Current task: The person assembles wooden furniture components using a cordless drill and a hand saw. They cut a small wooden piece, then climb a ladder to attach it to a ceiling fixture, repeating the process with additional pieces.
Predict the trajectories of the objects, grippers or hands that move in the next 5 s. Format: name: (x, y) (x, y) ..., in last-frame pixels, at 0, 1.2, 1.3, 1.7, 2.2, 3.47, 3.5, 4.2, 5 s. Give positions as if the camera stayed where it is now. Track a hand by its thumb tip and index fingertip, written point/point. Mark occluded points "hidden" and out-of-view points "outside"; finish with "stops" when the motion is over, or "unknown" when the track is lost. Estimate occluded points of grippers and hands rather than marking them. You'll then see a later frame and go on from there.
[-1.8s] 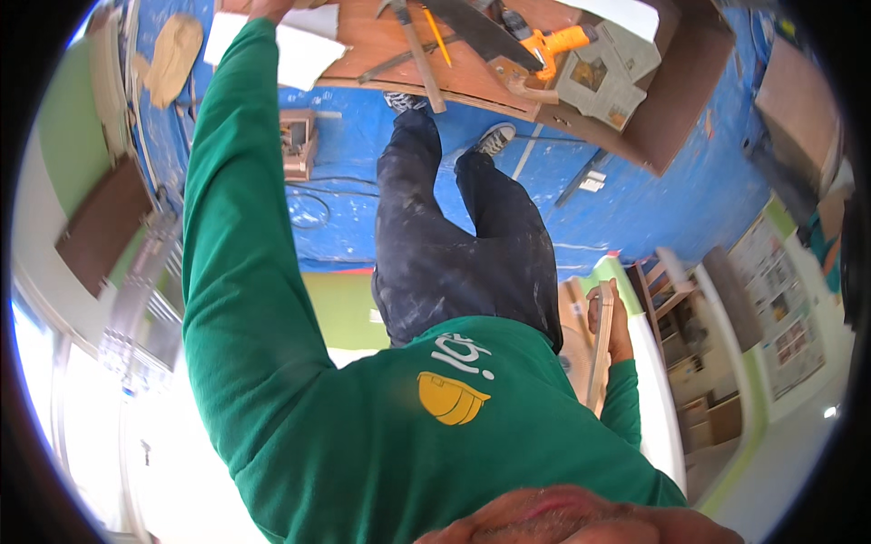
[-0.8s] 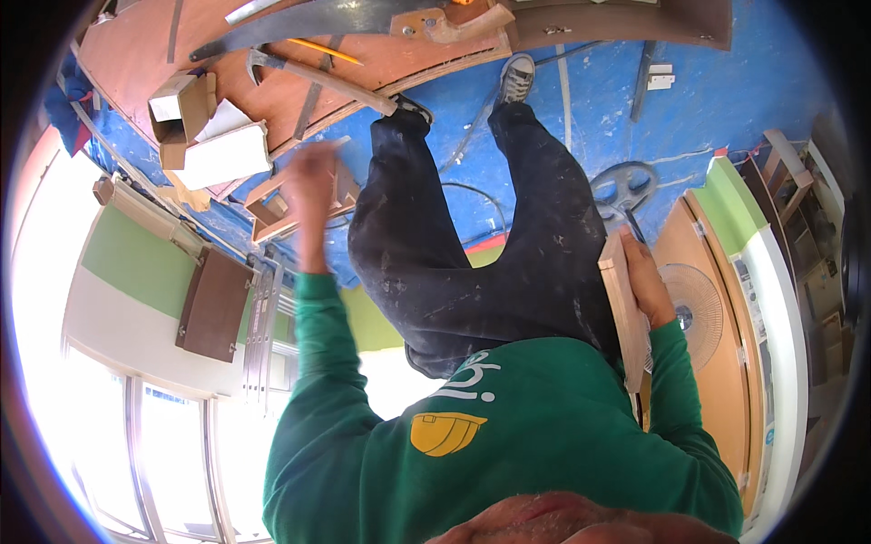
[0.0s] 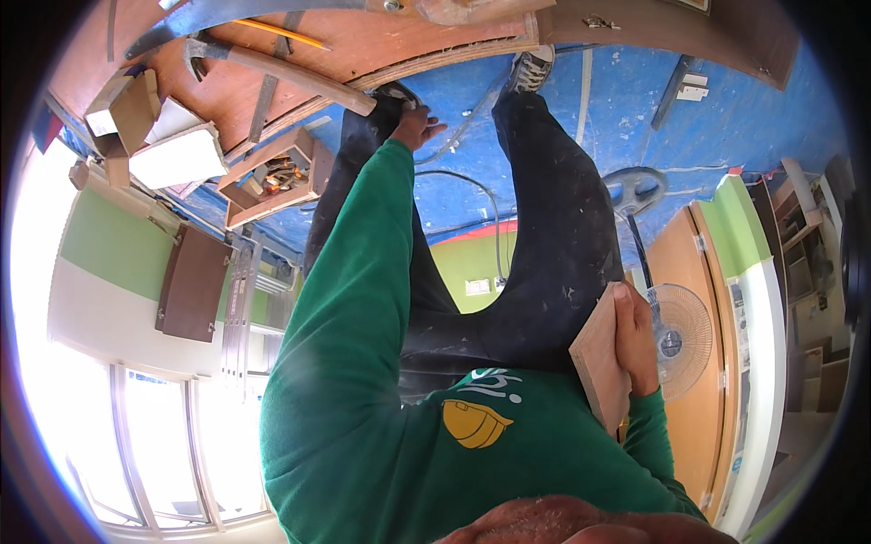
small rectangular plywood board: (600, 359) (571, 358) (566, 362) (547, 357) (543, 362) (535, 364) (532, 365) (521, 378) (510, 370)
left hand: (428, 105)/(428, 106) (154, 88)/(139, 89) (150, 92)/(137, 90) (151, 86)/(138, 90) (147, 84)/(144, 84) (157, 84)/(152, 90) (158, 84)/(151, 89) (156, 89)/(146, 94) (150, 91)/(135, 89)
right hand: (624, 288)/(608, 297) (581, 288)/(567, 287) (578, 290)/(563, 286) (564, 293)/(550, 286) (566, 298)/(548, 295) (566, 302)/(556, 285) (564, 304)/(554, 288) (554, 315)/(545, 298) (542, 315)/(534, 295)

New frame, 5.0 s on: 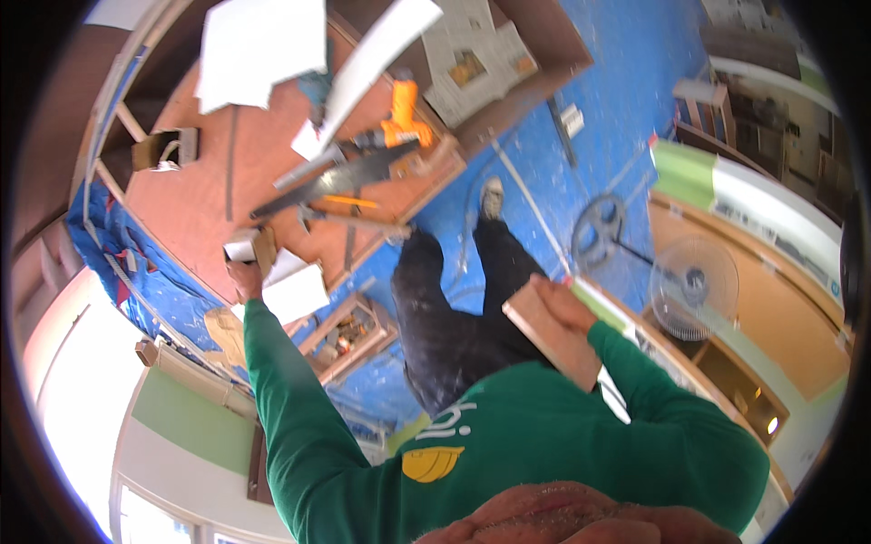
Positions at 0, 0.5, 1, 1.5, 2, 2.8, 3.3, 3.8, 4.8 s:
small rectangular plywood board: (553, 333) (551, 326) (561, 315) (561, 308) (574, 310) (588, 279) (596, 279) (596, 286) (578, 307)
left hand: (249, 258)/(235, 256) (254, 259)/(241, 258) (250, 254)/(247, 254) (253, 255)/(250, 252) (247, 265)/(245, 267) (243, 286)/(239, 285) (230, 291)/(237, 287) (260, 260)/(255, 263) (243, 265)/(248, 271)
right hand: (536, 276)/(537, 284) (530, 274)/(532, 281) (540, 264)/(537, 275) (543, 261)/(538, 275) (544, 260)/(544, 274) (551, 234)/(552, 242) (556, 235)/(559, 238) (559, 241)/(561, 248) (554, 253)/(552, 266)

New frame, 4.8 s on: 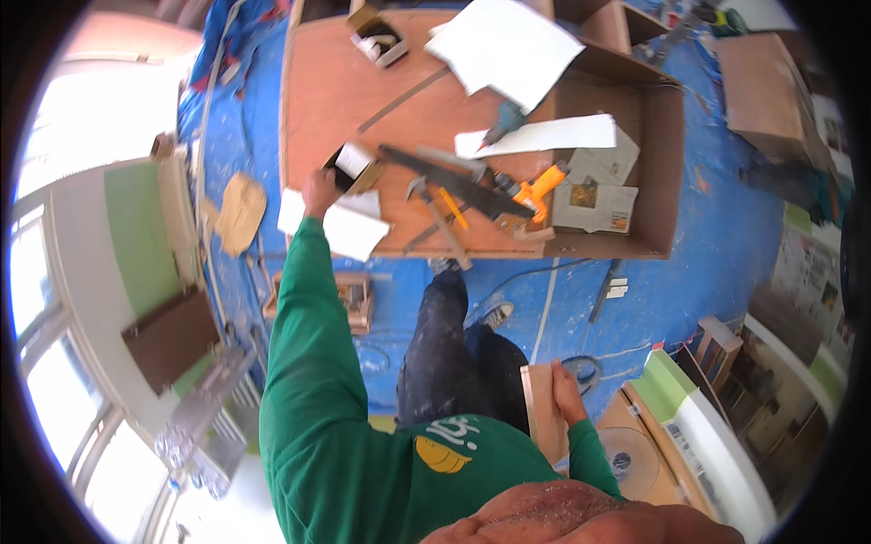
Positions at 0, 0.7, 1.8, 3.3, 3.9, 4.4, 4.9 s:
small rectangular plywood board: (544, 411) (565, 441) outside (611, 466) (581, 471) (584, 470) (541, 480)
left hand: (334, 169)/(329, 177) (457, 376)/(464, 371) outside/(556, 537) (423, 377)/(426, 380) (462, 351)/(469, 352) (438, 345)/(439, 341) (468, 317)/(462, 305)
right hand: (559, 360)/(546, 370) (550, 414)/(510, 364) outside (667, 466)/(662, 443) (629, 456)/(622, 444) (632, 455)/(619, 445) (584, 467)/(572, 457)

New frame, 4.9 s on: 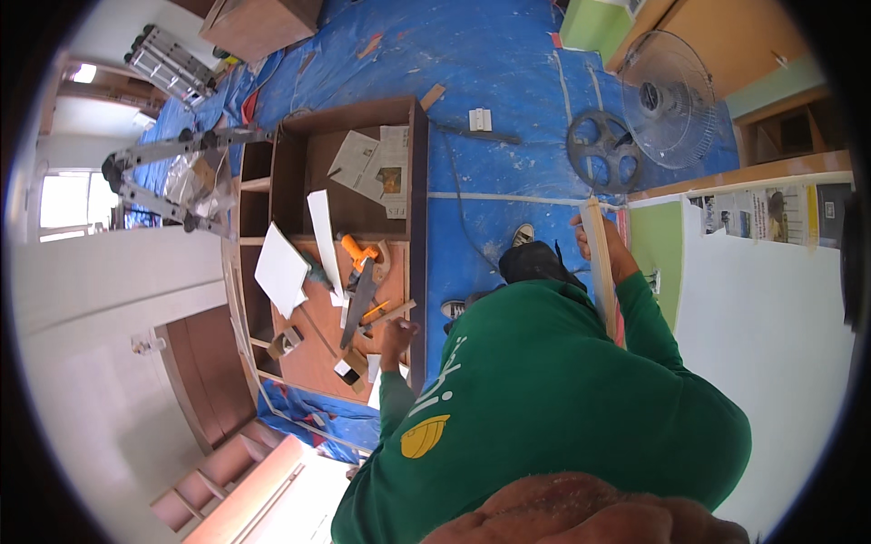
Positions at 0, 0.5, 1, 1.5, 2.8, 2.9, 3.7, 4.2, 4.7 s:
small rectangular plywood board: (600, 267) (619, 213) (598, 125) (538, 41) (346, 16) (329, 18) (400, 59) (432, 106) (489, 148)
left hand: (418, 323)/(414, 324) (431, 192)/(439, 196) (448, 59)/(461, 70) outside (341, 14)/(345, 22) (326, 17)/(331, 27) (396, 48)/(410, 59) (438, 99)/(447, 111) (497, 146)/(502, 150)
right hand: (594, 201)/(576, 221) (608, 157)/(590, 172) (588, 78)/(572, 96) outside/(519, 18) outside outside (271, 61)/(273, 62) (317, 149)/(310, 161) (361, 242)/(350, 261)

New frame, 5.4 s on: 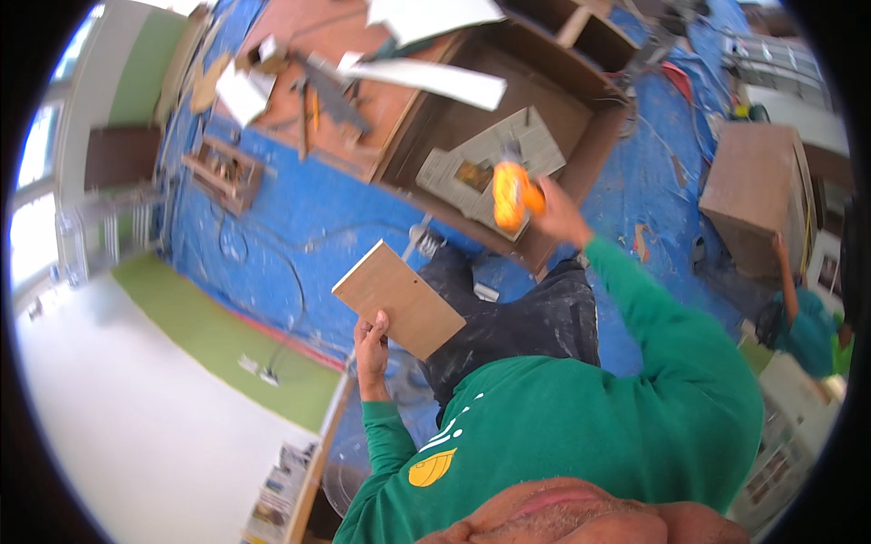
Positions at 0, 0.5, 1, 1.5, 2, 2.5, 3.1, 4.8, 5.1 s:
small rectangular plywood board: (399, 299) (657, 210) (739, 105) hidden hidden hidden hidden hidden hidden
orange cordless drill: (513, 192) (720, 311) (775, 272) (805, 184) (809, 94) hidden hidden hidden hidden
left hand: (380, 315)/(381, 302) (656, 198)/(642, 180) (752, 105)/(733, 78) unknown
right hand: (525, 208)/(524, 175) (702, 314)/(712, 299) (758, 268)/(757, 264) (790, 183)/(790, 175) (795, 93)/(793, 85) unknown

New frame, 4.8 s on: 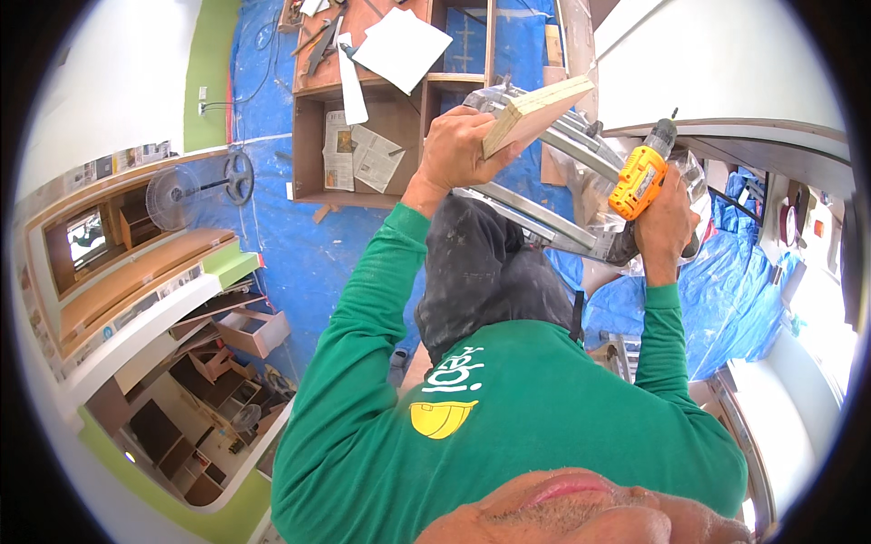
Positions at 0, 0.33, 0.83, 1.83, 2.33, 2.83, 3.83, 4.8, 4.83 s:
small rectangular plywood board: (536, 116) (535, 118) (550, 118) (332, 84) hidden hidden hidden hidden hidden
orange cordless drill: (641, 177) (642, 192) (676, 154) (706, 138) hidden hidden hidden hidden hidden
left hand: (519, 147)/(507, 131) (522, 152)/(511, 141) (533, 151)/(517, 148) (320, 100)/(334, 91) unknown
right hand: (651, 191)/(671, 164) (644, 200)/(672, 174) (667, 174)/(693, 148) (657, 187)/(697, 128) unknown

